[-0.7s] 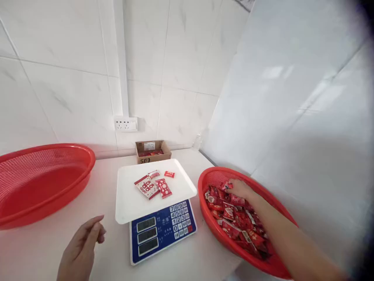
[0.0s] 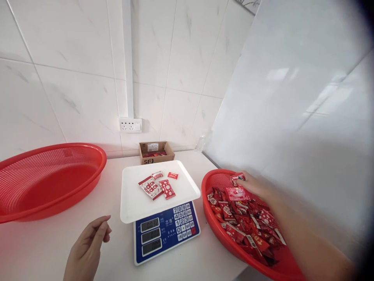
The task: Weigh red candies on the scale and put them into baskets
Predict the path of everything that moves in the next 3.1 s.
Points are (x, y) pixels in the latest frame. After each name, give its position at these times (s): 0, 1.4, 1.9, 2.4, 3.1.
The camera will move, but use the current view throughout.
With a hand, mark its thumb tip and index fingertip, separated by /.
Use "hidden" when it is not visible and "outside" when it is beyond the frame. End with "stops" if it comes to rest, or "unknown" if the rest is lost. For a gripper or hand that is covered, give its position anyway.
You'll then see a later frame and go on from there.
red candy with black and white lettering: (237, 178) (172, 182) stops
right hand: (236, 180)/(234, 177) (175, 178)/(172, 169) (193, 178)/(190, 170) (228, 201)/(225, 196) (214, 196)/(210, 195)

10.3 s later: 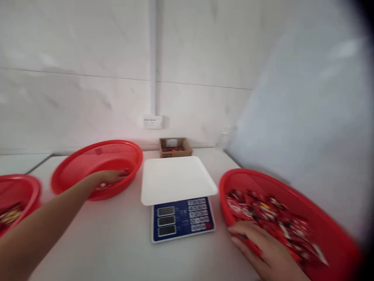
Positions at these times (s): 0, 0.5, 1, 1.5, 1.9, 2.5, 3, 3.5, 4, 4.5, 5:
pinkish red candy packet: hidden hidden (251, 190) (240, 193) (242, 187) (246, 176) (191, 166) (185, 170) (180, 182) stops

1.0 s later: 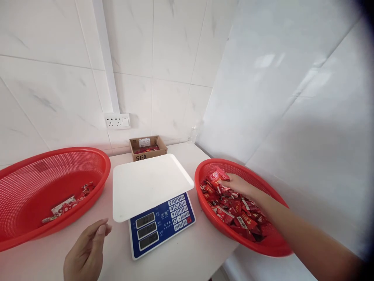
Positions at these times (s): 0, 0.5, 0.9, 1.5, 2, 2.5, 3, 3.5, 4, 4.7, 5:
pinkish red candy packet: (219, 177) (211, 182) (212, 176) (214, 166) (166, 166) (159, 172) (156, 186) stops
small orange-red candy: hidden hidden hidden hidden (159, 182) (159, 182) (161, 181) (162, 180) (164, 180) stops
left hand: (104, 228)/(104, 223) (107, 227)/(107, 223) (110, 228)/(110, 223) (110, 227)/(111, 223) (103, 229)/(111, 223) (107, 229)/(113, 222) (108, 228)/(114, 222) (109, 228)/(115, 223) (110, 227)/(116, 222) (112, 227)/(113, 221) (114, 228)/(113, 221)
right hand: (218, 182)/(216, 182) (209, 186)/(209, 174) (204, 197)/(200, 185) (214, 166)/(210, 163) (160, 165)/(159, 163) (154, 167)/(153, 164) (153, 169)/(153, 166) (165, 182)/(159, 179) (149, 190)/(148, 186) (203, 174)/(199, 165) (228, 209)/(221, 193)

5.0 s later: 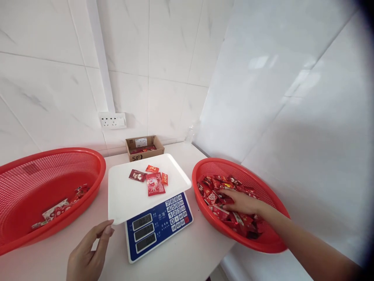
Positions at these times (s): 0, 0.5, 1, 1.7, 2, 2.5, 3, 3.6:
red candy with white circle: hidden hidden (207, 179) (151, 175) (139, 187) stops
right hand: (225, 207)/(218, 192) (204, 186)/(203, 177) (207, 178)/(205, 174) (157, 174)/(155, 172) (153, 175)/(150, 169) (163, 177)/(155, 169) (204, 179)/(203, 179) (205, 173)/(208, 178)

